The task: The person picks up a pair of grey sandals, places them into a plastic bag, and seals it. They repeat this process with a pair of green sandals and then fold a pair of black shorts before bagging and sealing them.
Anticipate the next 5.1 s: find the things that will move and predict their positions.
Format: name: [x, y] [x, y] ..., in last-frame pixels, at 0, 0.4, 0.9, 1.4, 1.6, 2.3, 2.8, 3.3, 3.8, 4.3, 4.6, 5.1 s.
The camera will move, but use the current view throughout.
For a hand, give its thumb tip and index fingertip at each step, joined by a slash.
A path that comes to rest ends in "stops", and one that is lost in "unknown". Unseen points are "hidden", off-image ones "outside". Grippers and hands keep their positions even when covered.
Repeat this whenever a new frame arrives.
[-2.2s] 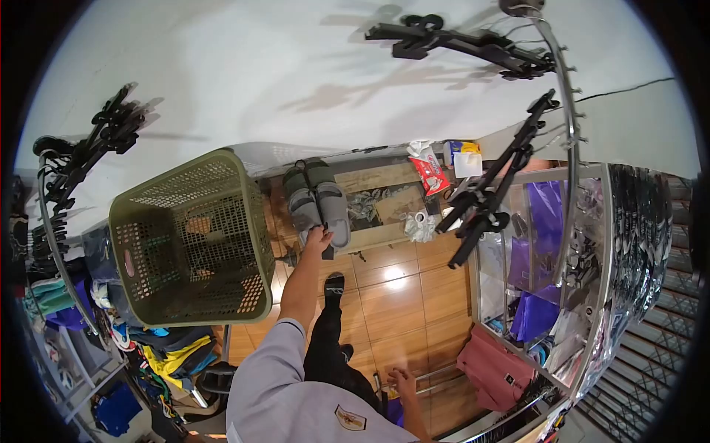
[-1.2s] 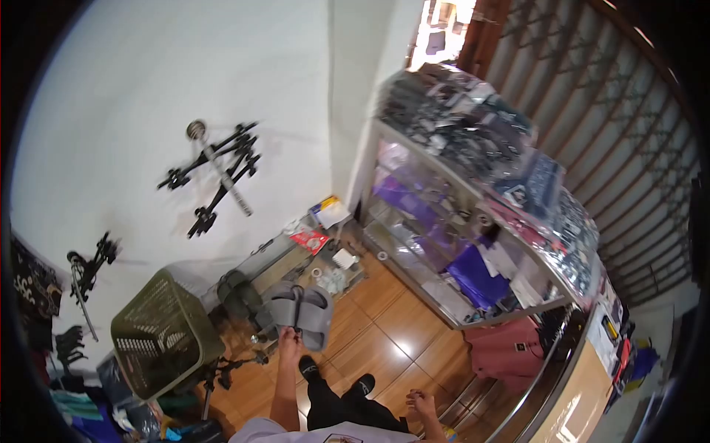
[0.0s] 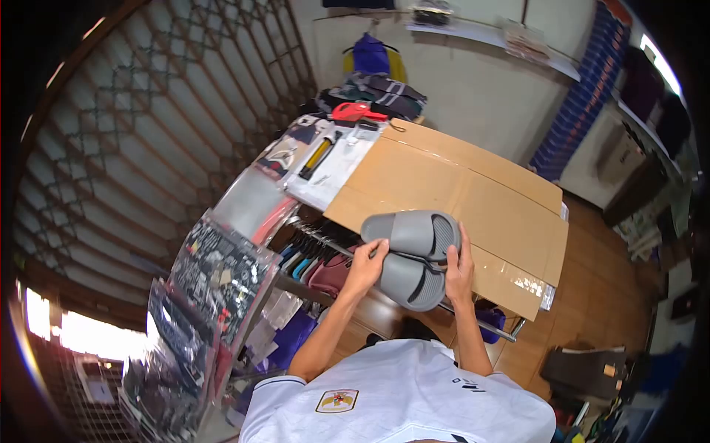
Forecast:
pair of grey sandals: [408, 257] [410, 195] [416, 177] stops
clear plastic zip bag: [253, 205] [253, 205] [253, 205] [253, 205] [253, 205] [253, 205] [248, 208] [252, 201] [280, 164] [457, 201] [492, 224] [563, 243]
left hand: [387, 242]/[391, 244] [405, 176]/[404, 184] [411, 158]/[409, 164] [368, 182]/[369, 182] [343, 192]/[343, 192] [291, 203]/[283, 201] [279, 209]/[277, 207] [264, 203]/[262, 202] [320, 154]/[318, 152] [496, 224]/[500, 216] [526, 263]/[537, 249] [534, 263]/[547, 257]
right hand: [450, 246]/[463, 223] [472, 217]/[479, 211] [474, 227]/[475, 224] [455, 210]/[465, 201] [423, 179]/[440, 158] [408, 183]/[431, 152] [470, 227]/[483, 222] [471, 223]/[482, 219] [470, 226]/[482, 220] [511, 228]/[531, 211] [542, 250]/[545, 242] [579, 297]/[583, 294]

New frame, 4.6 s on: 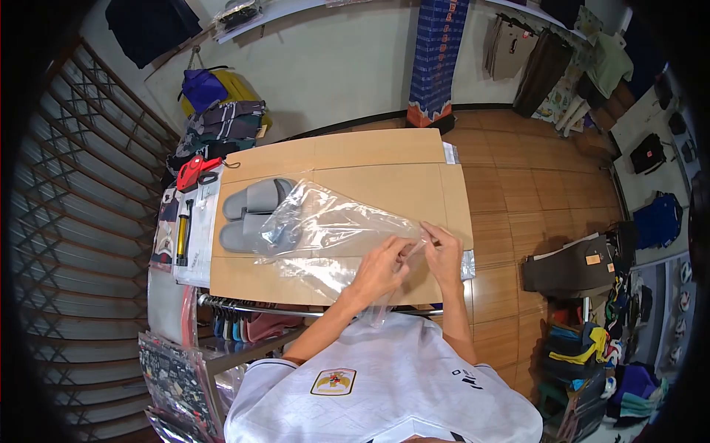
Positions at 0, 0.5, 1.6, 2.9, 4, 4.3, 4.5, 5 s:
pair of grey sandals: [261, 216] [261, 216] [261, 216] [261, 216] [264, 215] [282, 213] [310, 212] [344, 209]
clear plastic zip bag: [338, 244] [447, 207] [473, 205] [425, 214] [406, 211] [403, 212] [398, 211] [390, 208]
left hand: [404, 265]/[411, 242] [420, 253]/[434, 237] [463, 158]/[459, 155] [361, 166]/[363, 162] [241, 226]/[240, 212] [264, 224]/[261, 213] [291, 221]/[288, 211] [329, 218]/[326, 207]
right hand: [423, 235]/[423, 222] [505, 251]/[510, 244] [479, 245]/[489, 240] [363, 259]/[370, 263] [357, 205]/[363, 203] [357, 197]/[364, 199] [356, 191]/[363, 194] [352, 188]/[359, 191]

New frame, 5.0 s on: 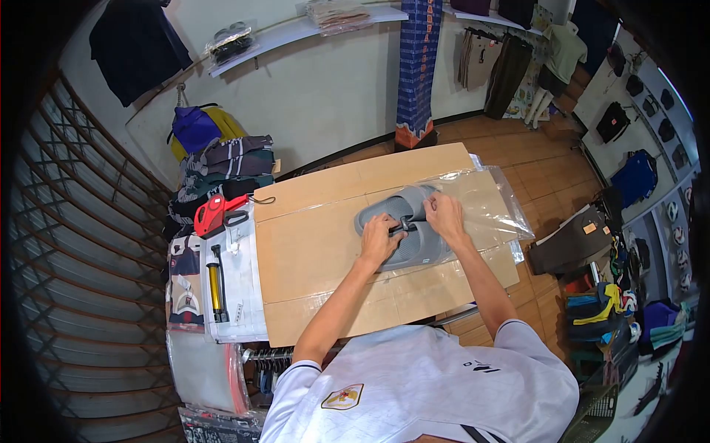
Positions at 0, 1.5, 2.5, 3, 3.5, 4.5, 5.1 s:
pair of grey sandals: [406, 226] [413, 223] [471, 210] [490, 204] [488, 203] [486, 203] [585, 179]
clear plastic zip bag: [466, 213] [455, 222] [469, 213] [475, 209] [471, 209] [472, 208] [574, 180]
left hand: [405, 235]/[398, 225] [373, 256]/[365, 214] [432, 244]/[423, 201] [457, 236]/[450, 195] [448, 236]/[442, 220] [438, 240]/[433, 232] [437, 241]/[433, 233]
right hand: [427, 201]/[431, 204] [430, 210]/[435, 210] [481, 225]/[483, 223] [533, 232]/[533, 232] [519, 192]/[517, 195] [523, 188]/[519, 191] [616, 172]/[613, 175]

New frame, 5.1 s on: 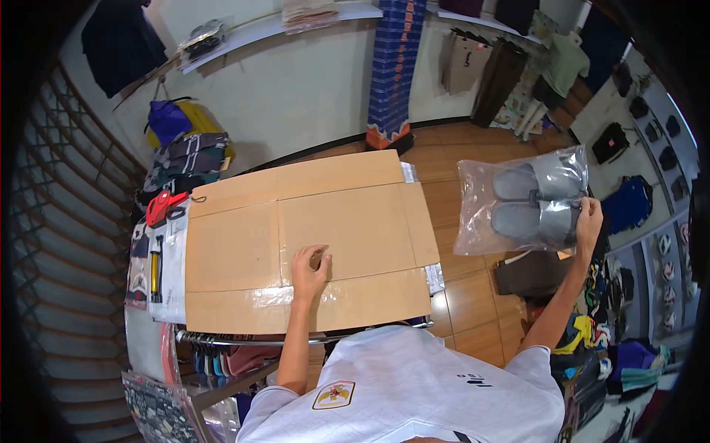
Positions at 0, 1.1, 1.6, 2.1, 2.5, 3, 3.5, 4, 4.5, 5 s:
pair of grey sandals: [539, 203] [352, 242] [353, 242] [351, 247] [350, 250] stops
clear plastic zip bag: [522, 203] [351, 261] [352, 261] [352, 267] stops
left hand: [327, 257]/[324, 248] [298, 314]/[288, 305] [300, 314]/[295, 305] [296, 316]/[293, 310] [293, 316]/[289, 310] [295, 317]/[287, 312] [297, 317]/[289, 310] [303, 322]/[293, 310] [309, 323]/[307, 313] [318, 323]/[320, 315]
right hand: [586, 198]/[582, 201] [387, 194]/[394, 185] [395, 320]/[396, 325] [406, 328]/[402, 332] [404, 329]/[400, 333] [398, 330]/[395, 334] [393, 331]/[388, 335] [393, 330]/[388, 333] [391, 329]/[385, 333] [385, 329]/[378, 333]

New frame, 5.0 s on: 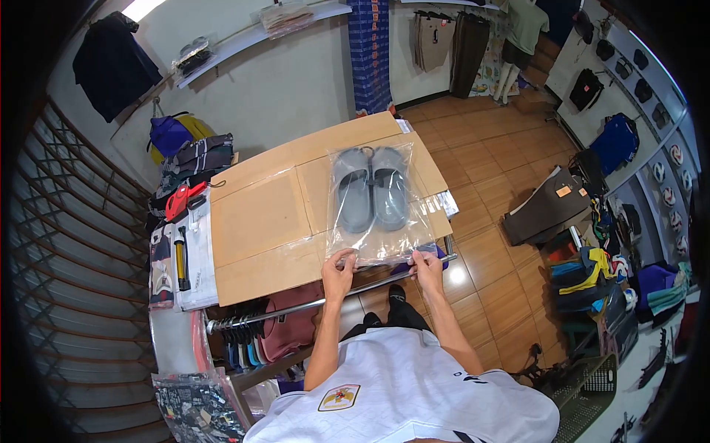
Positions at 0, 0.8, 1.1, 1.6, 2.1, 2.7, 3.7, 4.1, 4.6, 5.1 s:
pair of grey sandals: [372, 189] [371, 190] [371, 189] [371, 190] [370, 190] [371, 190] [431, 197] [522, 185] [535, 149] [495, 93]
clear plastic zip bag: [375, 205] [375, 205] [375, 204] [374, 204] [374, 204] [375, 207] [433, 213] [522, 196] [534, 157] [498, 100]
left hand: [353, 256]/[352, 250] [360, 253]/[360, 247] [366, 255]/[363, 246] [371, 254]/[367, 245] [370, 253]/[364, 246] [325, 257]/[321, 254] [413, 224]/[400, 215] [511, 207]/[503, 198] [519, 155]/[512, 152] [480, 104]/[476, 102]
right hand: [415, 251]/[410, 258] [405, 250]/[401, 258] [399, 251]/[396, 257] [392, 251]/[390, 259] [390, 252]/[388, 259] [428, 248]/[424, 258] [461, 214]/[466, 202] [547, 207]/[550, 196] [556, 173]/[560, 164] [520, 103]/[522, 96]

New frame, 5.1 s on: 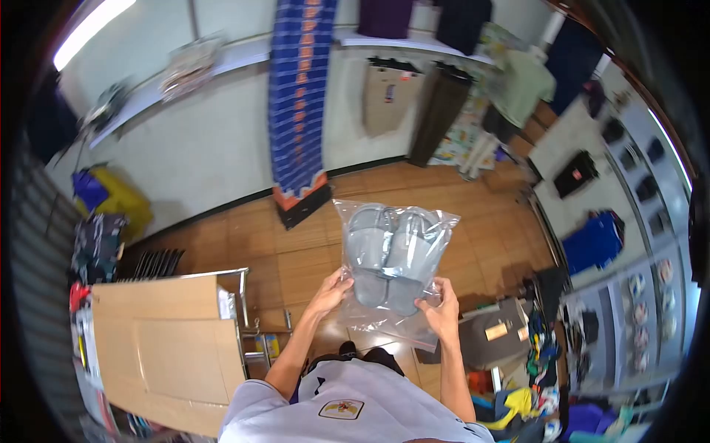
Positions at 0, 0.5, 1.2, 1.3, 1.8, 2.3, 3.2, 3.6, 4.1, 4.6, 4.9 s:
pair of grey sandals: [392, 258] [298, 196] [210, 175] [198, 168] [151, 158] [117, 128] [101, 94] stops
clear plastic zip bag: [392, 271] [301, 202] [212, 177] [199, 169] [150, 158] [116, 127] [102, 93] stops
left hand: [351, 280]/[353, 267] [276, 219]/[283, 214] [184, 200]/[188, 198] [171, 192]/[176, 190] [131, 176]/[131, 173] [105, 138]/[100, 144] [88, 97]/[86, 96] [90, 99]/[87, 96] [87, 107]/[79, 108] [117, 163]/[114, 165] [141, 170]/[137, 174]
right hand: [417, 301]/[432, 281] [340, 192]/[339, 175] [228, 127]/[225, 135] [216, 122]/[213, 130] [166, 122]/[162, 129] [136, 106]/[134, 105] [107, 84]/[112, 77] [104, 85]/[111, 78] [110, 96]/[114, 90] [127, 143]/[128, 145] [147, 155]/[147, 156]

